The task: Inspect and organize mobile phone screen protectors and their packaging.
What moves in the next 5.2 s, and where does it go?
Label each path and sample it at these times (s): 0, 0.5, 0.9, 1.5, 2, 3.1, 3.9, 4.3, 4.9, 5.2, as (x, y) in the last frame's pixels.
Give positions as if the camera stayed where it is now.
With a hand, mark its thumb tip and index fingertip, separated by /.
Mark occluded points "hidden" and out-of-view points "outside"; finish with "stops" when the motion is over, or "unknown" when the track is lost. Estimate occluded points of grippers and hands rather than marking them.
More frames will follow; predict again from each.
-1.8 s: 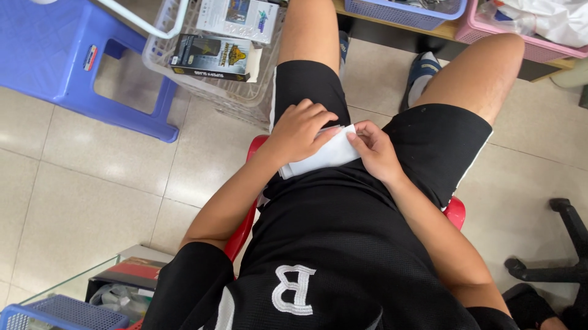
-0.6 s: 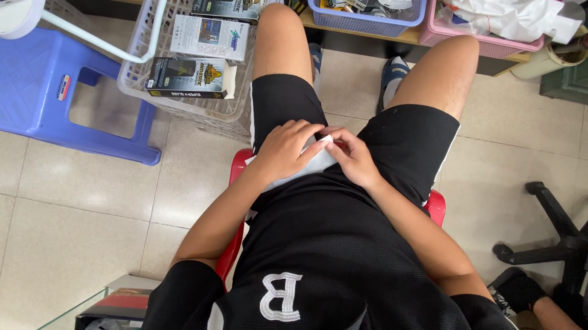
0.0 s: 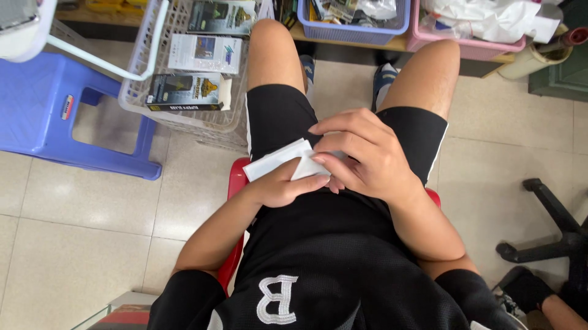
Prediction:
white paper sleeve: (310, 166) (321, 172) (325, 173) (318, 172) (321, 163) (317, 148) (281, 133) (291, 141) (297, 140) (310, 153)
screen protector with printed backing: hidden hidden (353, 159) (363, 154) (395, 189) (334, 168) (309, 144) (320, 156) (324, 153) (339, 168)
left hand: (324, 180)/(337, 184) (334, 180)/(347, 172) (333, 184)/(347, 170) (328, 184)/(347, 173) (320, 161)/(350, 166) (311, 153)/(356, 166) (276, 139)/(322, 138) (289, 150)/(335, 157) (299, 150)/(340, 153) (316, 156)/(322, 154)
right hand: (315, 160)/(321, 149) (340, 165)/(349, 161) (344, 166)/(355, 154) (392, 142)/(401, 135) (452, 164)/(444, 155) (365, 140)/(368, 133) (309, 229)/(287, 192) (342, 198)/(309, 156) (338, 138)/(330, 102) (356, 162)/(350, 148)

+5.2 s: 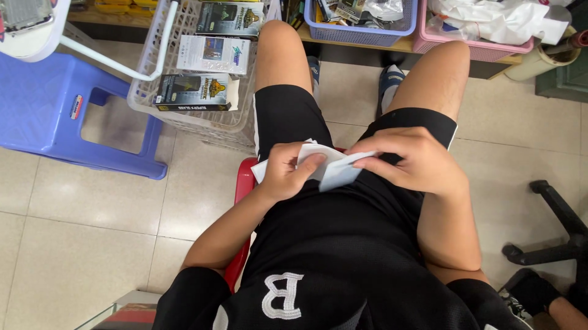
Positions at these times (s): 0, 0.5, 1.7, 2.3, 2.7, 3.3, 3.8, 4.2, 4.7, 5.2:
black screen protector box: (195, 93) (195, 93) (195, 93) (195, 93) (195, 93) (195, 93) (190, 99) (210, 86) (292, 124) (301, 119)
white paper sleeve: (314, 155) (316, 160) (310, 161) (320, 163) (324, 163) (331, 143) (329, 140) (337, 128) (378, 118) (371, 127)
screen protector with printed backing: (344, 170) (408, 151) (363, 149) (343, 161) hidden hidden hidden hidden hidden hidden
left hand: (320, 159)/(326, 157) (320, 161)/(323, 154) (325, 165)/(325, 157) (329, 166)/(330, 157) (333, 177)/(333, 157) (224, 121)/(214, 75) (217, 122)/(211, 79) (248, 112)/(218, 51) (326, 134)/(298, 92) (327, 133)/(300, 79)
right hand: (361, 164)/(355, 150) (463, 140)/(474, 140) (387, 144)/(423, 131) (355, 168)/(359, 158) (344, 169)/(341, 149) (359, 138)/(358, 131) (356, 135)/(357, 127) (368, 122)/(369, 114) (429, 133)/(458, 126) (408, 137)/(436, 136)

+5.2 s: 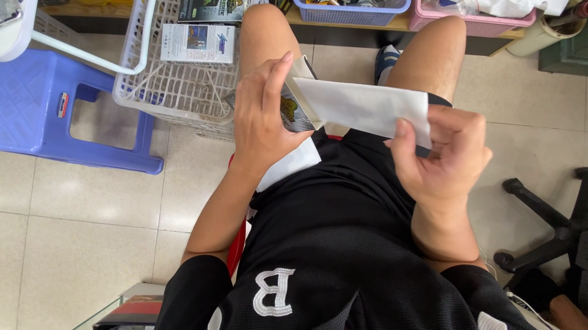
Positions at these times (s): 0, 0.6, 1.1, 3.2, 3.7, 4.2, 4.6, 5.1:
black screen protector box: (285, 101) (288, 116) (282, 116) (196, 100) stops
white paper sleeve: (363, 108) (339, 96) hidden hidden hidden hidden hidden hidden
white paper sleeve: hidden hidden hidden hidden hidden hidden (310, 160) (299, 141)
left hand: (319, 117)/(286, 59) (331, 130)/(310, 71) (330, 131)/(296, 67) unknown
right hand: (403, 118)/(432, 115) (341, 134)/(365, 80) (319, 156)/(320, 113) (177, 292)/(114, 267) (186, 282)/(125, 255) (282, 162)/(263, 157) (323, 168)/(326, 144) (333, 146)/(330, 131)

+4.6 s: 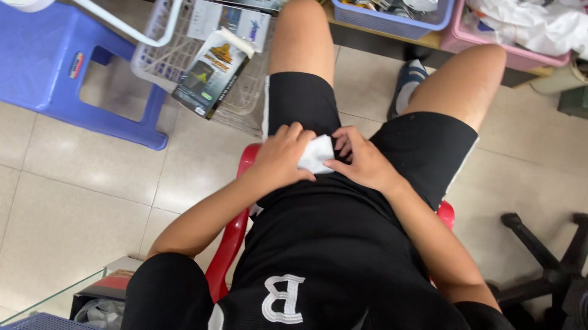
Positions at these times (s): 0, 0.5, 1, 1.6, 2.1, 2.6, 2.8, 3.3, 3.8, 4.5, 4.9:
white paper sleeve: (315, 153) (310, 132) (338, 157) (385, 167) (379, 172) (375, 172) (371, 173) (350, 104) (344, 102) (323, 68) (327, 74)
screen protector with printed backing: hidden hidden hidden hidden hidden hidden hidden (483, 157) (382, 140) (361, 98) (366, 98)
left hand: (312, 179)/(313, 137) (308, 129)/(299, 123) (335, 154)/(329, 146) (384, 164)/(387, 151) (376, 208)/(373, 201) (369, 204)/(386, 183) (365, 196)/(375, 172) (355, 148)/(369, 138) (345, 134)/(393, 142) (322, 82)/(377, 75) (326, 91)/(382, 78)
right hand: (326, 163)/(333, 140) (341, 143)/(340, 128) (368, 153)/(371, 145) (398, 165)/(430, 140) (398, 179)/(432, 170) (413, 177)/(417, 166) (408, 181)/(410, 171) (552, 164)/(546, 164) (398, 182)/(421, 124) (331, 215)/(319, 159) (339, 212)/(328, 152)

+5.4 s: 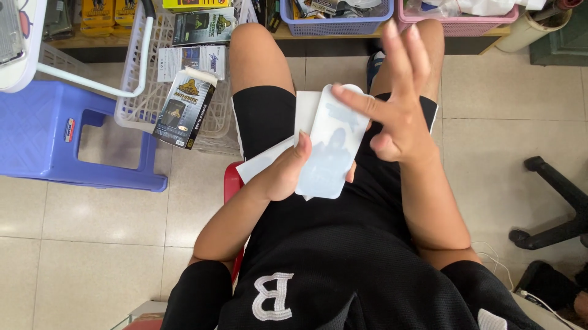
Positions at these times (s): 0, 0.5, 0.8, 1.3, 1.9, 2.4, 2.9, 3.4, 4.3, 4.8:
black screen protector box: (185, 108) (185, 108) (185, 108) (185, 108) (185, 108) (185, 108) (185, 108) (189, 103) (275, 113) (275, 115)
white paper sleeve: (306, 115) (318, 146) (313, 143) (303, 141) (315, 143) (306, 137) (323, 128) (333, 122) (333, 121) (348, 120)
screen protector with printed backing: (334, 142) (350, 151) (352, 148) (402, 129) (400, 130) (349, 130) hidden hidden hidden hidden
left hand: (294, 131)/(352, 147) (331, 158)/(347, 145) (328, 146)/(333, 142) (323, 140)/(320, 128) (326, 147)/(322, 134) (328, 138)/(323, 127) (318, 136)/(315, 122) (214, 122)/(169, 86) (297, 131)/(276, 95) (306, 132)/(283, 87)
right hand: (378, 144)/(337, 89) (352, 148)/(359, 127) (355, 148)/(359, 134) (439, 120)/(465, 104) (434, 123)/(471, 108) (357, 140)/(379, 122) (331, 134)/(328, 99) (342, 125)/(349, 117) (362, 132)/(389, 129) (368, 123)/(394, 117)

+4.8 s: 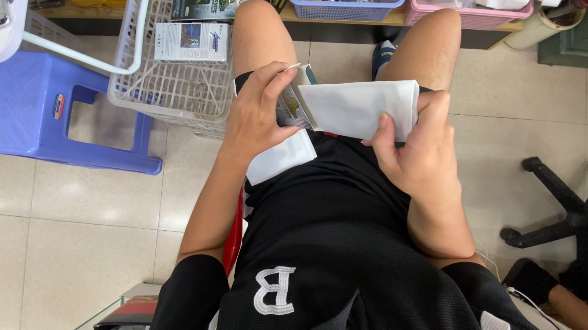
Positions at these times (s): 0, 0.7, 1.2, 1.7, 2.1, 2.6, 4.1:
black screen protector box: (281, 101) (281, 103) (285, 100) (242, 65) (204, 79) (187, 84) (197, 86)
white paper sleeve: (358, 109) (318, 89) hidden hidden hidden hidden hidden
white paper sleeve: hidden hidden hidden hidden hidden (290, 130) (332, 160)
left hand: (310, 120)/(291, 70) (307, 117)/(289, 70) (307, 121)/(285, 66) (262, 96)/(221, 31) (222, 106)/(193, 49) (210, 91)/(215, 64) (328, 186)/(357, 150)
right hand: (379, 113)/(407, 107) (325, 131)/(336, 82) (309, 146)/(305, 103) (317, 123)/(322, 95) (300, 152)/(310, 137) (310, 112)/(313, 108) (349, 146)/(365, 139)

